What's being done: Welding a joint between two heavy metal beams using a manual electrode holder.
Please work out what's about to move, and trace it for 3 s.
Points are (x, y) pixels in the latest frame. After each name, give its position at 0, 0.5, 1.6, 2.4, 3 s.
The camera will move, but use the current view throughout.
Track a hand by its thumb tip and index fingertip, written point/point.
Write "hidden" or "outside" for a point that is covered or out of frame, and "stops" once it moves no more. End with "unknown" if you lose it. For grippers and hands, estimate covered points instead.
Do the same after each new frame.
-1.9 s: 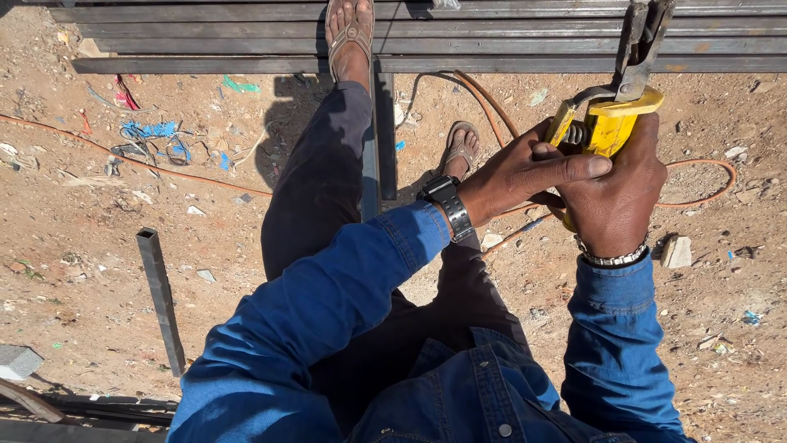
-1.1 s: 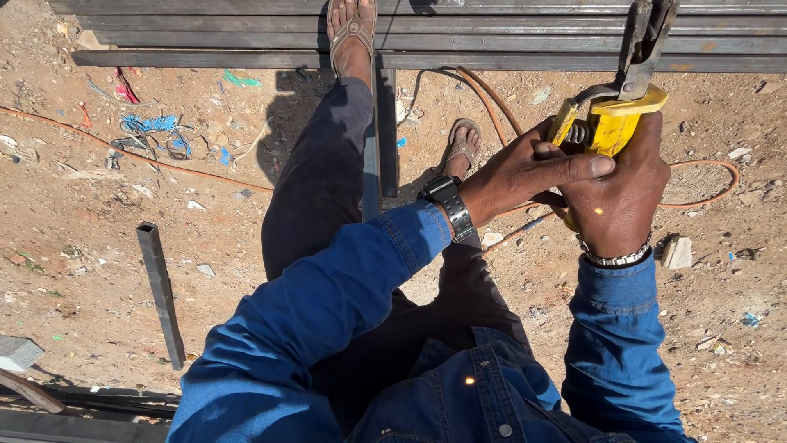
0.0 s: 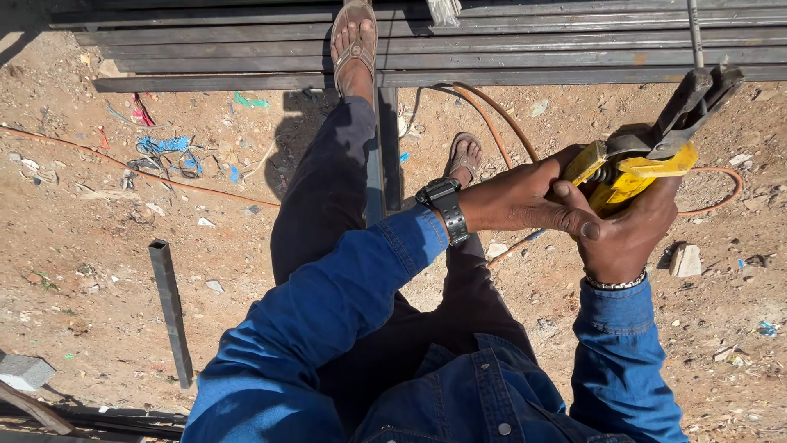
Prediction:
yellow electrode holder with welding rod: (642, 166) (656, 190) (326, 27) (524, 32) (420, 135)
left hand: (579, 232)/(585, 165) (578, 273)/(575, 233) (367, 73)/(364, 62) (540, 112)/(531, 109) (451, 191)/(448, 162)
right hand: (554, 179)/(626, 151) (581, 221)/(635, 159) (508, 153)/(504, 144) (729, 214)/(743, 199) (633, 200)/(625, 189)

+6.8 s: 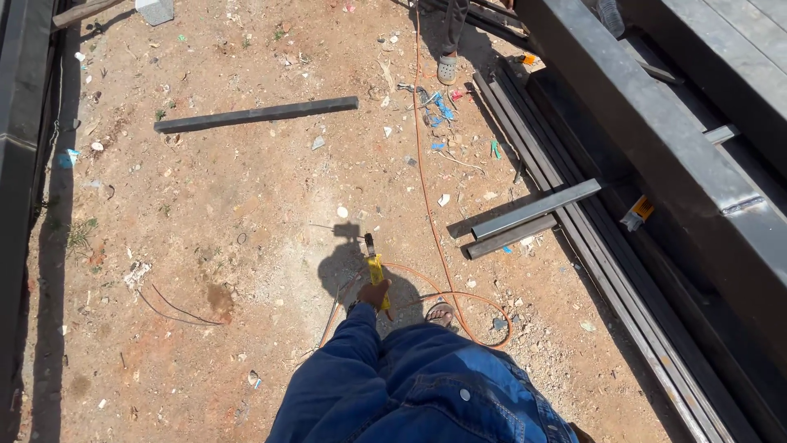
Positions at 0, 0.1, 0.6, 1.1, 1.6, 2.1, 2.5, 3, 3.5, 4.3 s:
yellow electrode holder with welding rod: (375, 268) (376, 262) (386, 237) (439, 205) (430, 207) (426, 208) (424, 212) (547, 303) outside (746, 361)
left hand: (392, 280)/(381, 292) (393, 275)/(382, 287) (403, 242)/(400, 253) (447, 217)/(443, 227) (442, 221)/(432, 230) (437, 220)/(424, 232) (434, 224)/(424, 232) (533, 326)/(523, 324) outside (664, 378)/(683, 350)

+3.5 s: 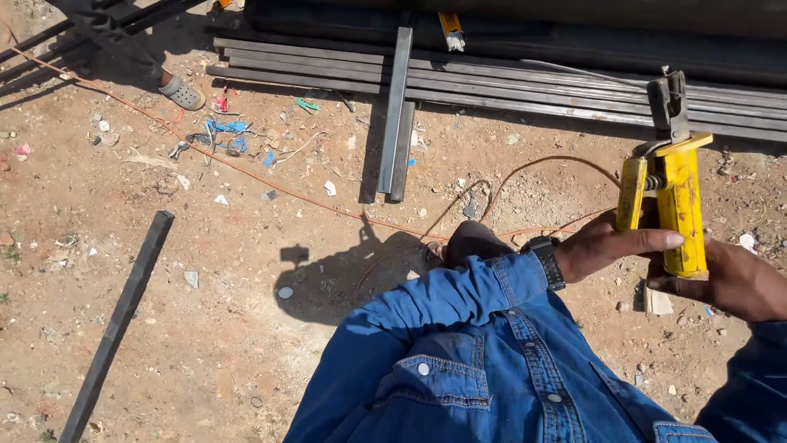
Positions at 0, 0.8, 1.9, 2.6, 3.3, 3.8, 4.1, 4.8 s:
yellow electrode holder with welding rod: (670, 175) (614, 96) (595, 7) (593, 2) outside stops
left hand: (670, 248)/(682, 241) (594, 173)/(579, 133) (576, 27)/(583, 44) (573, 17)/(582, 35) (577, 13)/(583, 37) outside/(584, 32) stops
right hand: (659, 291)/(665, 260) (583, 141)/(590, 112) (549, 35)/(593, 14) (552, 34)/(592, 12) (549, 35)/(590, 12) stops

